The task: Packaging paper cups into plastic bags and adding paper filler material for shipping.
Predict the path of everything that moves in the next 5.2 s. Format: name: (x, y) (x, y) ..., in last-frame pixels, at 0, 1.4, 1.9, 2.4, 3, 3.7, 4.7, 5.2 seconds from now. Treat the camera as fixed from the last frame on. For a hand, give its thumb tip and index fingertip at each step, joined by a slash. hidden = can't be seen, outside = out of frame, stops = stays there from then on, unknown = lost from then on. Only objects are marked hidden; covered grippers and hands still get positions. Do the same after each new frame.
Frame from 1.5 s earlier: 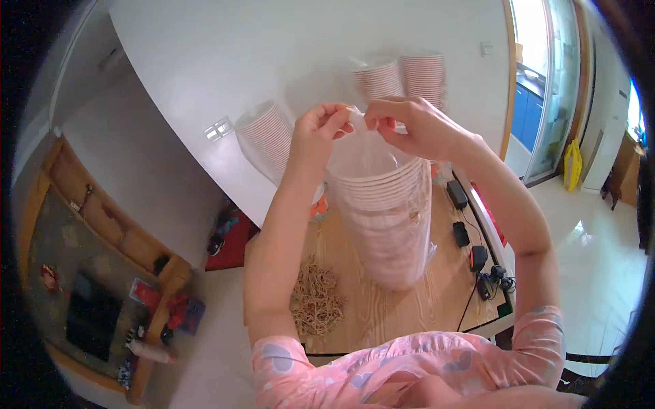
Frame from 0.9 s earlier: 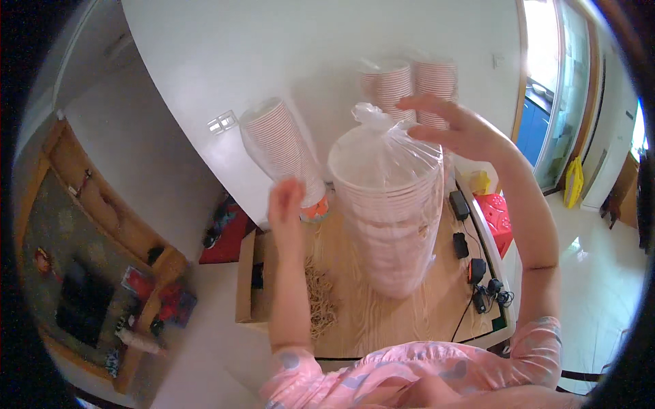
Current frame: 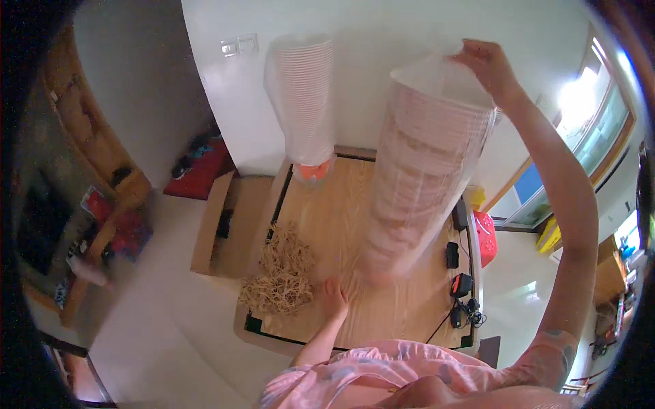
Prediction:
bagged stack of paper cups with twine handles: (422, 169) (374, 97) (473, 82) stops
tall stack of orange Halloween paper cups: (305, 107) (305, 107) (301, 105) (305, 105) (308, 106) (332, 125) (423, 249) (478, 308)
clear plastic sleeve bag: (301, 105) (301, 105) (303, 107) (303, 107) (309, 107) (331, 128) (407, 235) (427, 241)
left hand: (342, 292)/(336, 281) (351, 273)/(346, 262) (317, 204)/(316, 202) (297, 182)/(302, 181) (299, 178)/(307, 178) (309, 218)/(318, 214) (299, 248)/(290, 234) (500, 222)/(496, 172)
right hand: (453, 54)/(454, 61) (386, 23)/(395, 6) (297, 52)/(297, 43) (307, 36)/(305, 33) (308, 36)/(311, 34) (343, 64)/(347, 58) (477, 287)/(485, 270) (547, 170)/(542, 158)

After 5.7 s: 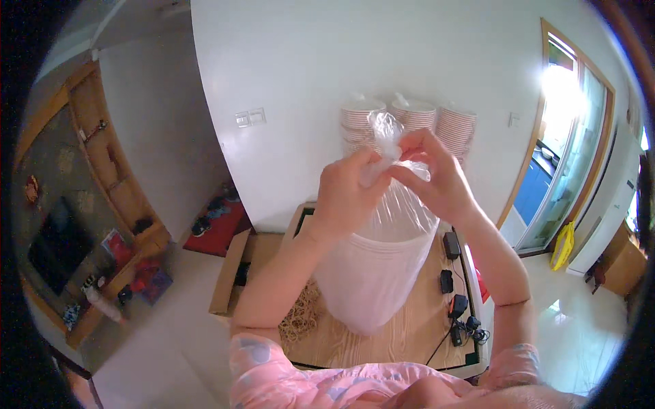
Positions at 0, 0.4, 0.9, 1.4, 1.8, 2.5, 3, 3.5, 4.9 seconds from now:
left hand: (389, 171)/(375, 164) (377, 175)/(374, 170) (377, 174)/(373, 166) (376, 181)/(372, 172) (378, 181)/(373, 174) (379, 177)/(374, 173) (384, 179)/(377, 176) (381, 172)/(378, 163) (381, 168)/(379, 165)
right hand: (395, 165)/(402, 150) (393, 179)/(396, 173) (397, 179)/(396, 177) (394, 178)/(398, 169) (398, 182)/(401, 178) (394, 179)/(399, 173) (405, 183)/(410, 173) (400, 185)/(402, 175) (403, 170)/(399, 161)

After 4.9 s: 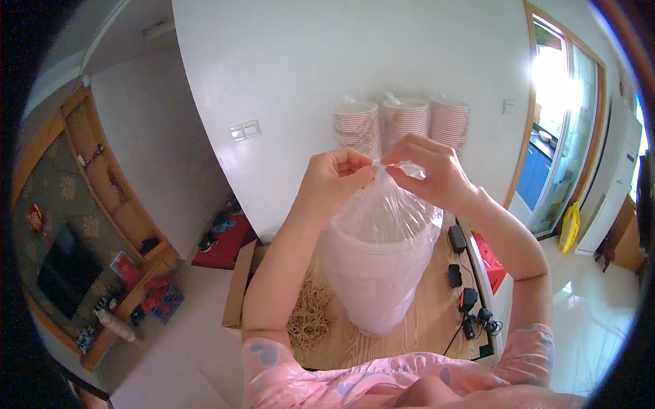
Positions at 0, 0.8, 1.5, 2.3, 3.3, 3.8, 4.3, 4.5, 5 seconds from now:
tall stack of orange Halloween paper cups: (377, 268) (376, 268) (377, 268) (379, 268) (388, 258) (392, 263) (393, 271) (392, 271) (424, 238)
clear plastic sleeve bag: (379, 245) (377, 245) (380, 244) (382, 244) (387, 250) (391, 274) (386, 319) (383, 320) (397, 317)
left hand: (374, 172)/(372, 168) (370, 173)/(367, 171) (369, 169)/(364, 165) (370, 170)/(365, 172) (335, 277)/(344, 259) (355, 284)/(359, 274) (342, 334)/(342, 334) (342, 332)/(343, 334) (354, 329)/(361, 329)
right hand: (395, 172)/(391, 163) (393, 175)/(395, 167) (393, 177)/(392, 171) (403, 167)/(404, 157) (429, 262)/(417, 250) (414, 291)/(405, 284) (452, 244)/(449, 232) (392, 261)/(374, 242) (436, 175)/(439, 160)

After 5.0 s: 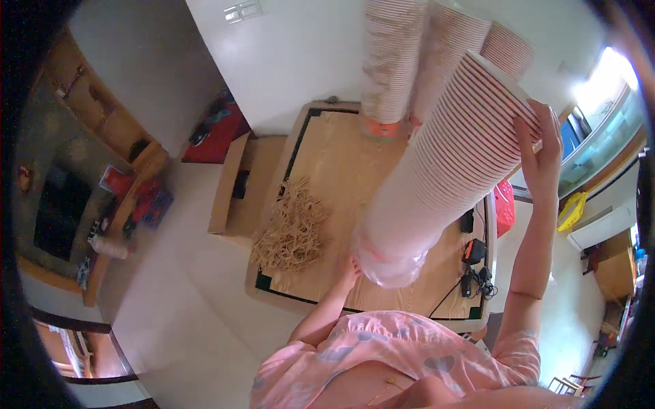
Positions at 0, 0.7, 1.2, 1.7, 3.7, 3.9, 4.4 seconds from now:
tall stack of orange Halloween paper cups: (445, 169) (428, 176) (316, 119) (333, 118) (324, 113) stops
clear plastic sleeve bag: (394, 245) (328, 222) (227, 59) (309, 15) (144, 131) (203, 206) (329, 219)
left hand: (346, 253)/(354, 252) (290, 192)/(290, 194) (257, 0)/outside (358, 13)/(346, 2) (84, 290)/(77, 283) (242, 303)/(233, 298) (336, 280)/(324, 271)
right hand: (517, 119)/(524, 101) (539, 153)/(536, 150) (403, 190)/(399, 187) (350, 190)/(346, 194) (408, 227)/(409, 213) (413, 227)/(413, 214) (375, 231)/(362, 223)

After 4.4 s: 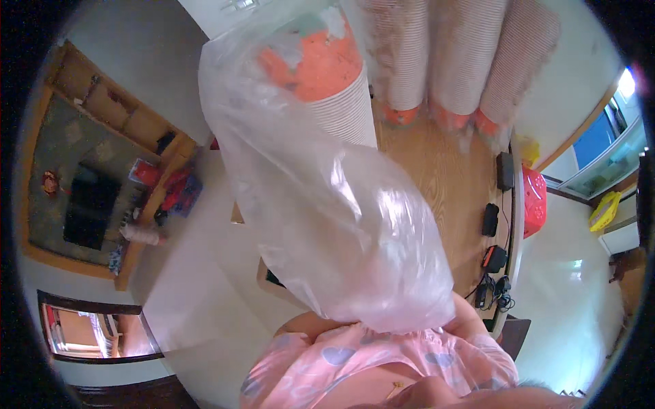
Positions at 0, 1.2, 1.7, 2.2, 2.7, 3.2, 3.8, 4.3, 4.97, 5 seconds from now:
clear plastic sleeve bag: (338, 215) (382, 253) (393, 258) (408, 256) (406, 198) (422, 124) (427, 130) (417, 120) (418, 134) (406, 135)
left hand: (345, 275)/(336, 264) (391, 299)/(395, 291) (364, 272)/(354, 257) (391, 250)/(388, 239) (397, 215)/(394, 210) (424, 165)/(427, 143) (433, 153)/(431, 139) (423, 157)/(420, 140) (411, 210)/(413, 192) (404, 217)/(407, 200)
right hand: (377, 236)/(367, 224) (409, 270)/(419, 234) (425, 249)/(429, 241) (421, 250)/(427, 223) (417, 216)/(425, 195) (437, 135)/(443, 122) (428, 133)/(428, 129) (427, 127)/(430, 115) (412, 131)/(413, 118) (405, 131)/(406, 116)

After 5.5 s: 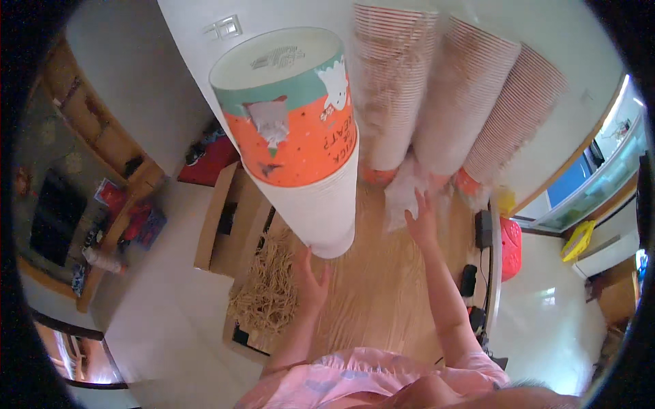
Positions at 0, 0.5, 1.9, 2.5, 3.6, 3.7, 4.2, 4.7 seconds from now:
tall stack of orange Halloween paper cups: (302, 158) (302, 158) (302, 158) (302, 158) (317, 198) (330, 191) (336, 171) (336, 171)
short stack of orange Halloween paper cups: hidden hidden (363, 210) (353, 295) (347, 288) (350, 275) (347, 246) (347, 246)
left hand: (327, 267)/(310, 249) (310, 247)/(272, 211) (314, 331)/(246, 224) (339, 326)/(321, 280) (314, 245)/(303, 226) (320, 238)/(311, 223) (313, 242)/(304, 228) (317, 297)/(315, 288)
right hand: (406, 214)/(417, 190) (369, 226)/(385, 178) (382, 293)/(396, 231) (363, 318)/(372, 295) (343, 324)/(355, 312) (348, 314)/(355, 305) (374, 294)/(380, 279) (410, 231)/(407, 222)

